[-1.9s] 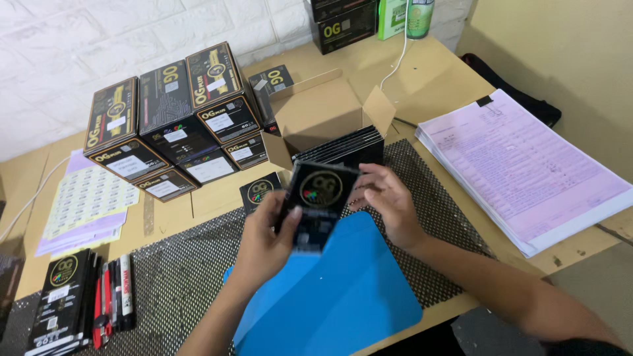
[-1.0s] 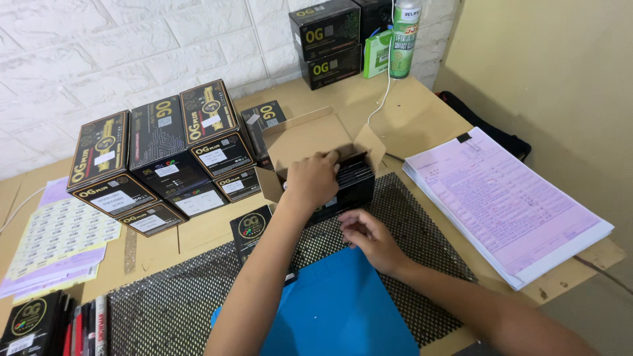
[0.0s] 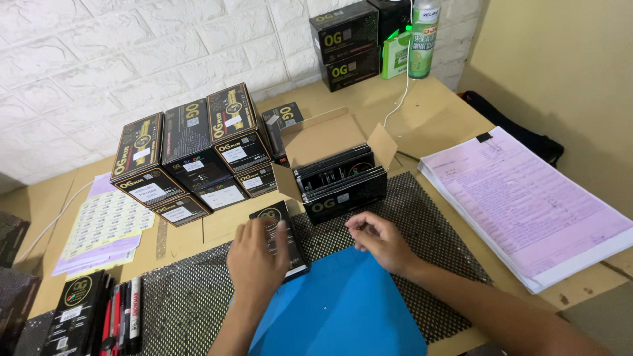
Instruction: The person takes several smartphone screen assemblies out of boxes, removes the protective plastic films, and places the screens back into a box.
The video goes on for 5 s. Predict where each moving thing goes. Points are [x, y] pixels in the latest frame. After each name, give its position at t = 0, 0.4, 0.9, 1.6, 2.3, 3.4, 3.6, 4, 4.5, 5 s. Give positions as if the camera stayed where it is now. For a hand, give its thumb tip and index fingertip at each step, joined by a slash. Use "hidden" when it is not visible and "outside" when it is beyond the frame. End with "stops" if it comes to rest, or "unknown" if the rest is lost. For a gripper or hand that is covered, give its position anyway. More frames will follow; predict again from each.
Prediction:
black OG screen sleeve: [280, 240] [264, 250] [305, 282] [293, 282] [300, 285] [305, 308] stops
phone screen with orange flex cable: hidden hidden hidden hidden [361, 253] [346, 275] [306, 251] [316, 242] [322, 232] [322, 226]
left hand: [284, 225]/[274, 227] [255, 258]/[249, 258] [286, 284]/[291, 275] [320, 304]/[300, 246] [321, 304]/[315, 253] [326, 298]/[337, 284] [302, 282]/[305, 261] [321, 296]/[322, 259] [330, 298]/[342, 299] [319, 290]/[331, 309]
right hand: [353, 231]/[346, 229] [351, 238]/[346, 235] [344, 247]/[335, 219] [343, 245]/[343, 256] [343, 272]/[342, 269] [357, 231]/[351, 237] [343, 265]/[322, 267] [343, 272]/[330, 261] [345, 265]/[331, 251] [345, 259]/[334, 242]

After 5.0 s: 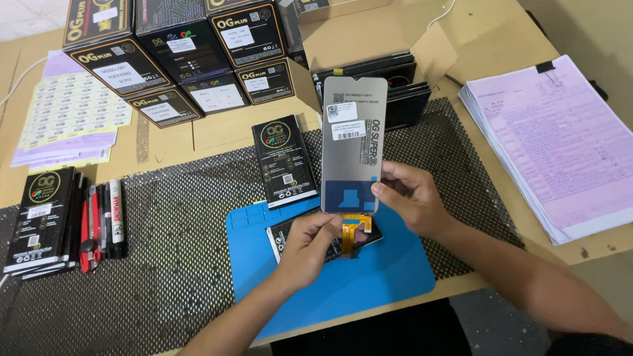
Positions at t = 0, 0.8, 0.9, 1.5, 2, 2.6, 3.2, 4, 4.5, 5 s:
phone screen with orange flex cable: [353, 145] [350, 149] [356, 143] [420, 91] [415, 95] [380, 118] [335, 173] [338, 188] [330, 172] [336, 156]
left hand: [342, 217]/[353, 239] [362, 220]/[354, 227] [355, 218]/[360, 215] [364, 234]/[358, 202] [369, 258]/[376, 242] [367, 245]/[371, 236] [351, 225]/[361, 233] [347, 226]/[353, 230] [290, 194]/[305, 182] [298, 187]/[300, 175]
right hand: [374, 187]/[362, 166] [365, 191]/[355, 168] [365, 188]/[358, 163] [426, 134]/[419, 118] [418, 138]/[412, 120] [393, 165]/[384, 145] [364, 209]/[346, 196] [354, 211]/[352, 208] [369, 182]/[373, 155] [392, 141]/[393, 126]

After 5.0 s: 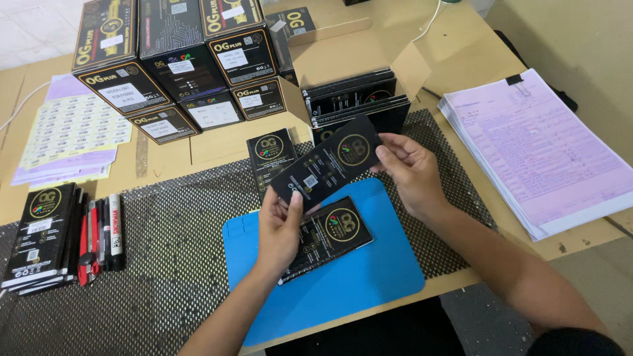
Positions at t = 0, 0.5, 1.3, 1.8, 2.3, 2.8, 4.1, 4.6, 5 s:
phone screen with orange flex cable: [326, 165] [343, 167] [295, 139] [307, 143] [307, 151] [341, 200] [326, 164] [329, 162] [333, 167]
left hand: [292, 196]/[294, 184] [328, 214]/[324, 196] [303, 202]/[275, 169] [309, 214]/[292, 190] [301, 205]/[283, 165] [304, 205]/[316, 201] [280, 190]/[299, 174] [292, 203]/[304, 181] [292, 201]/[308, 178]
right hand: [378, 150]/[378, 136] [386, 143]/[388, 133] [396, 156]/[389, 154] [389, 180]/[386, 175] [402, 150]/[395, 149] [386, 146]/[385, 145] [368, 167]/[363, 156] [336, 231]/[316, 197] [364, 175]/[353, 139]

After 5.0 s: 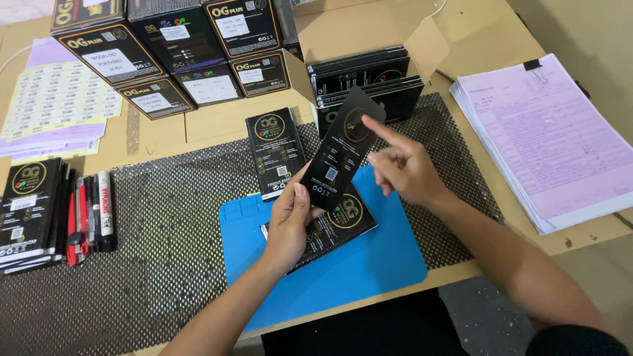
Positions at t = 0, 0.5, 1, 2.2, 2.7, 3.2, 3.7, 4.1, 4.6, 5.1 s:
black OG screen sleeve: [324, 227] [324, 227] [331, 222] [319, 203] [346, 190] outside [404, 40] [388, 57] stops
phone screen with orange flex cable: [342, 149] [362, 157] [393, 138] [351, 155] hidden hidden hidden hidden hidden hidden
black OG screen sleeve: [276, 152] [276, 152] [276, 152] [276, 152] [276, 152] [276, 152] [276, 152] [281, 149] [295, 151] [334, 197]
left hand: [297, 185]/[314, 161] [306, 190]/[325, 167] [365, 241]/[332, 166] [343, 204]/[316, 160] [317, 190]/[312, 155] [368, 51]/[370, 29] [369, 93]/[367, 62] [277, 163]/[251, 156] [266, 168]/[262, 143] [361, 236]/[320, 153]
right hand: [374, 159]/[364, 120] [391, 136]/[381, 115] [424, 114]/[438, 85] [361, 176]/[367, 134] [366, 169]/[360, 144] [382, 144]/[373, 127] [372, 150]/[361, 147] [366, 158]/[356, 156] [378, 154]/[368, 125] [368, 176]/[366, 165]

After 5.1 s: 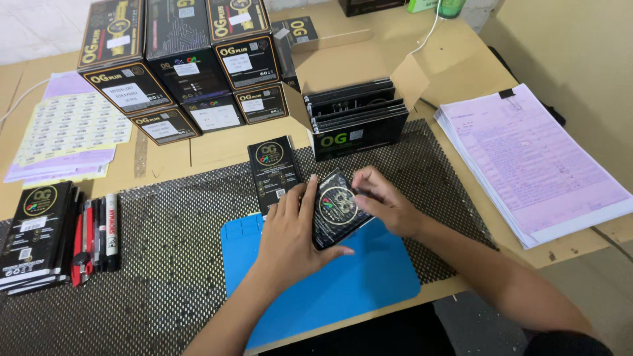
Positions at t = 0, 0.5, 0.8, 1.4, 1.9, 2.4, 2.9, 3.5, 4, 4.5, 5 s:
black OG screen sleeve: [326, 217] [322, 221] [313, 211] [291, 218] stops
phone screen with orange flex cable: hidden [364, 192] [361, 166] [362, 205] [322, 175] [344, 155] [341, 157] [338, 163] [367, 137] [397, 111] [395, 114]
left hand: [353, 254]/[314, 177] [338, 242]/[325, 186] [332, 230]/[309, 176] [340, 231]/[350, 215] [322, 218]/[318, 196] [344, 228]/[347, 237] [325, 220]/[338, 247] [344, 232]/[348, 229] [332, 221]/[344, 217] [341, 232]/[332, 204] [349, 251]/[355, 251]
right hand: [359, 198]/[357, 187] [361, 204]/[349, 198] [390, 147]/[383, 142] [386, 158]/[372, 162] [345, 214]/[334, 203] [357, 201]/[348, 189] [356, 206]/[346, 189] [352, 213]/[343, 194] [368, 185]/[362, 168] [395, 153]/[392, 137] [393, 153]/[388, 140]

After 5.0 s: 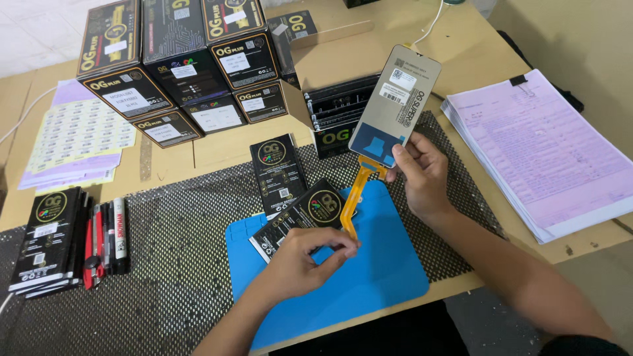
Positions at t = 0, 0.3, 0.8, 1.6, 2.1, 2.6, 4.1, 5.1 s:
phone screen with orange flex cable: [396, 107] [393, 109] [383, 116] [338, 152] [345, 170] [336, 179] [314, 167] [324, 163]
left hand: [352, 252]/[358, 251] [354, 262]/[359, 248] [350, 263]/[352, 249] [334, 222]/[366, 247] [348, 288]/[335, 290] [349, 245]/[351, 237] [277, 197]/[276, 181] [321, 208]/[311, 193]
right hand: [396, 147]/[390, 134] [392, 149]/[385, 140] [383, 157]/[376, 144] [354, 199]/[337, 189] [364, 221]/[345, 199] [364, 222]/[337, 190] [371, 163]/[372, 133] [348, 226]/[345, 220]

